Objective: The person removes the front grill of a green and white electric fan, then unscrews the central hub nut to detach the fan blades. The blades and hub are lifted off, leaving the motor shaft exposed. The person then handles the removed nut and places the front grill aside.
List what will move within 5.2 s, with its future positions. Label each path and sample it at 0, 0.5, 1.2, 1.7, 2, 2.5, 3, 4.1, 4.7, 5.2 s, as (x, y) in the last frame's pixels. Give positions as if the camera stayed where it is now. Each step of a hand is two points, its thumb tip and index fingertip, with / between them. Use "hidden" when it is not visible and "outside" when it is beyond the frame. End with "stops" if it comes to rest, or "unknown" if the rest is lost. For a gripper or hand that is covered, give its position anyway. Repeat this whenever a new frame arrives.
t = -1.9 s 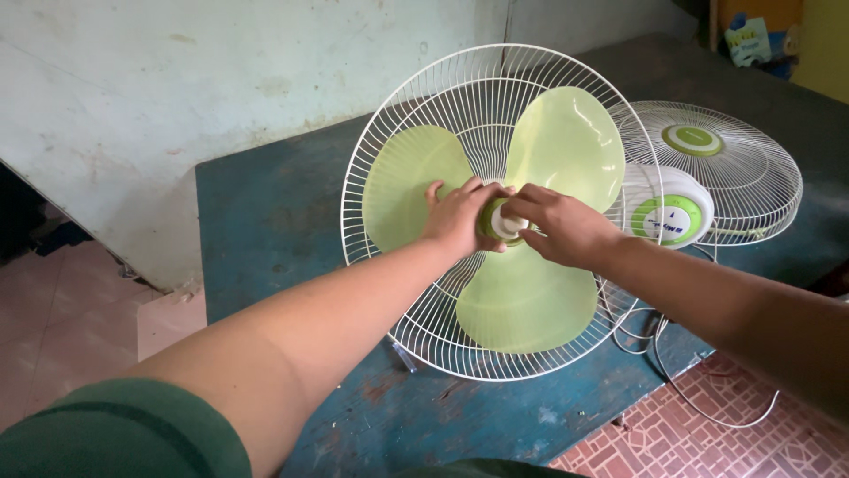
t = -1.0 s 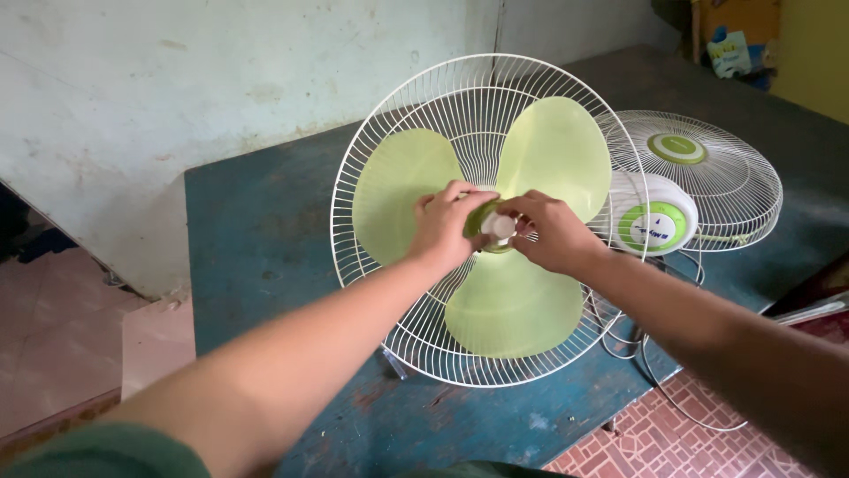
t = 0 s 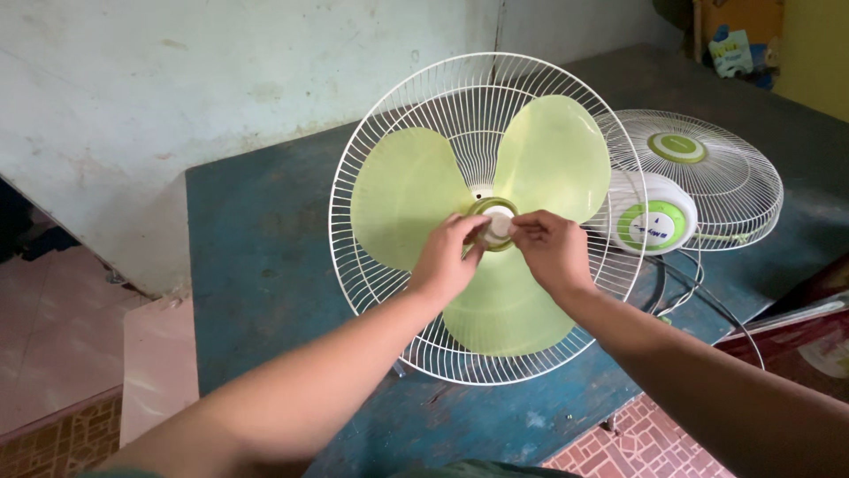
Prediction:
left hand: (483, 245)/(488, 219) (491, 236)/(509, 212) (484, 241)/(492, 213) (497, 249)/(498, 208) (491, 238)/(484, 192) (488, 252)/(492, 203) (489, 240)/(493, 210) (481, 235)/(488, 184) (493, 240)/(504, 198) (499, 243)/(499, 204)
right hand: (514, 230)/(518, 223) (513, 234)/(517, 219) (496, 240)/(507, 217) (491, 232)/(519, 213) (492, 240)/(515, 223) (499, 216)/(514, 219) (490, 240)/(504, 217) (488, 234)/(512, 214) (492, 230)/(519, 225) (493, 233)/(501, 208)

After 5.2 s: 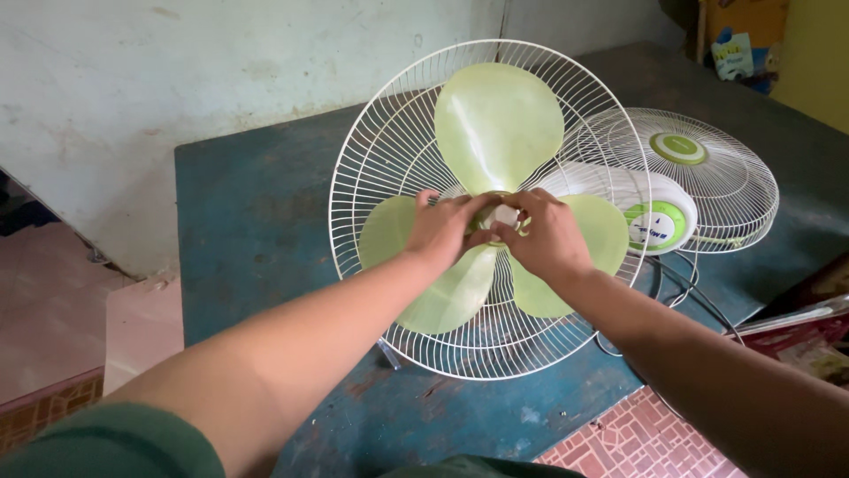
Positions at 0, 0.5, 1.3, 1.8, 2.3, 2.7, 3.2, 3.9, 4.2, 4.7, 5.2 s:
right hand: (495, 226)/(505, 202) (491, 217)/(525, 232) (494, 209)/(516, 219) (490, 217)/(520, 225) (493, 227)/(513, 211) (487, 237)/(507, 198) (495, 214)/(519, 239) (501, 205)/(522, 227) (495, 233)/(504, 207) (495, 223)/(525, 216) (491, 218)/(519, 229)

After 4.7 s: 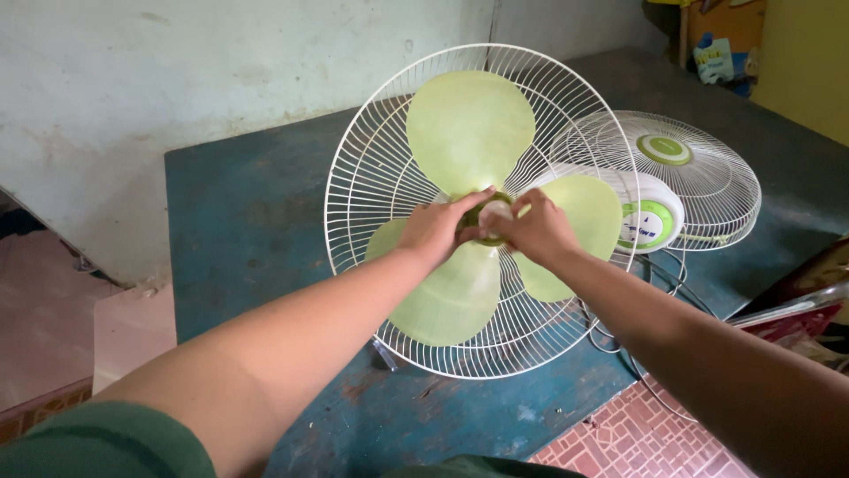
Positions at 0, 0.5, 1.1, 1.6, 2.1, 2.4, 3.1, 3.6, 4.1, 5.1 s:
right hand: (489, 224)/(518, 217) (485, 219)/(513, 230) (488, 220)/(519, 226) (492, 210)/(512, 225) (489, 230)/(514, 220) (499, 238)/(494, 209) (486, 225)/(511, 213) (487, 226)/(512, 216) (489, 224)/(506, 211) (484, 238)/(505, 202)

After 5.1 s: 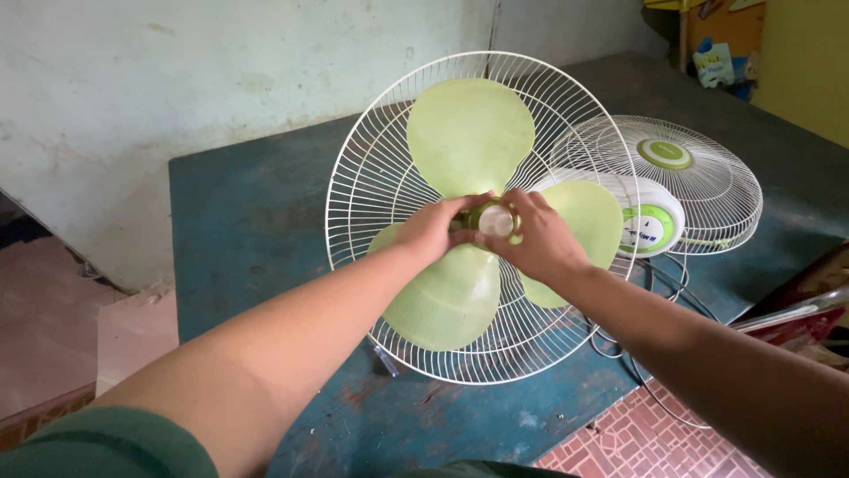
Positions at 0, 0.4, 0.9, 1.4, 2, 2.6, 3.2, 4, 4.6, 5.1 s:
white plastic hub nut: (496, 222) (497, 224) (495, 221) (494, 221) (509, 216) (568, 170) (594, 153) (598, 158) (591, 158) (587, 157)
left hand: (483, 243)/(492, 193) (482, 244)/(494, 194) (481, 242)/(494, 191) (476, 222)/(488, 196) (460, 232)/(462, 207) (501, 184)/(513, 174) (549, 147)/(554, 140) (563, 148)/(563, 136) (554, 146)/(556, 136) (550, 147)/(553, 134)
right hand: (484, 241)/(505, 204) (492, 231)/(514, 224) (489, 221)/(515, 226) (492, 232)/(502, 210) (515, 222)/(522, 212) (601, 183)/(580, 158) (639, 163)/(592, 146) (657, 161)/(612, 156) (648, 154)/(594, 155) (650, 146)/(590, 151)

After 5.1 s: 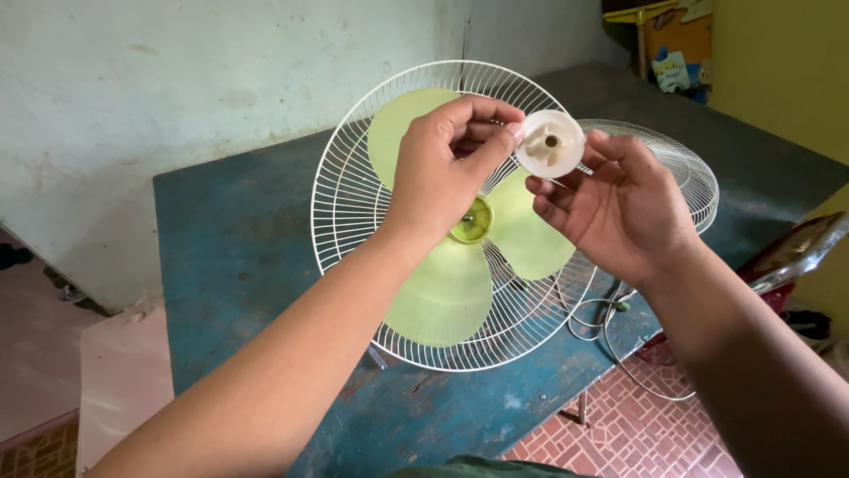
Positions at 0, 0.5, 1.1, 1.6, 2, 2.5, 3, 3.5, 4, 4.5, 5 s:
white plastic hub nut: (550, 143) (537, 146) (419, 173) (320, 237) (301, 284) (318, 338) (337, 357) (335, 353) stops
left hand: (518, 134)/(520, 123) (507, 137)/(508, 113) (389, 164)/(395, 143) (299, 236)/(302, 214) (285, 286)/(286, 266) (310, 343)/(309, 324) (319, 365)/(327, 346) (320, 363)/(325, 344) (334, 340)/(334, 314) (329, 351)/(332, 322) (316, 369)/(313, 340)
right hand: (603, 132)/(554, 139) (581, 139)/(545, 134) (434, 195)/(422, 149) (339, 255)/(325, 215) (314, 301)/(302, 264) (329, 354)/(319, 321) (349, 367)/(338, 340) (355, 359)/(338, 327) (358, 339)/(339, 306) (369, 339)/(351, 304) (367, 343)/(349, 309)

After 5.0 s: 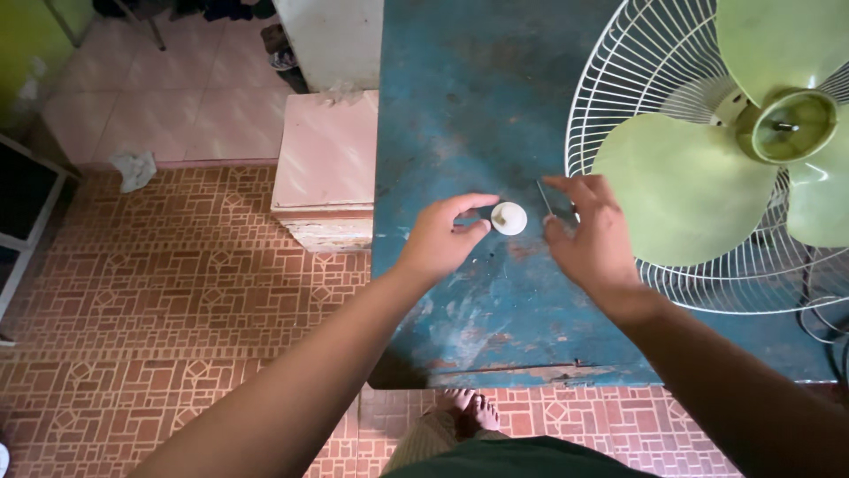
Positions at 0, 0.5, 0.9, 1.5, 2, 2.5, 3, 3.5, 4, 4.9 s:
white plastic hub nut: (508, 218) (508, 218) (508, 218) (508, 218) (508, 218) (506, 221) (524, 208) (528, 220) stops
left hand: (490, 225)/(496, 196) (476, 226)/(483, 198) (466, 229)/(472, 201) (475, 243)/(481, 218) (489, 242)/(496, 214) (464, 238)/(470, 212) (467, 241)/(471, 215) (473, 239)/(481, 211) (516, 210)/(525, 182) (662, 170)/(683, 136)
right hand: (551, 222)/(549, 178) (565, 215)/(550, 184) (563, 202)/(551, 169) (573, 194)/(564, 155) (506, 246)/(494, 195) (508, 232)/(501, 205) (524, 216)/(528, 179) (535, 225)/(528, 174) (639, 214)/(645, 172) (785, 200)/(816, 159)

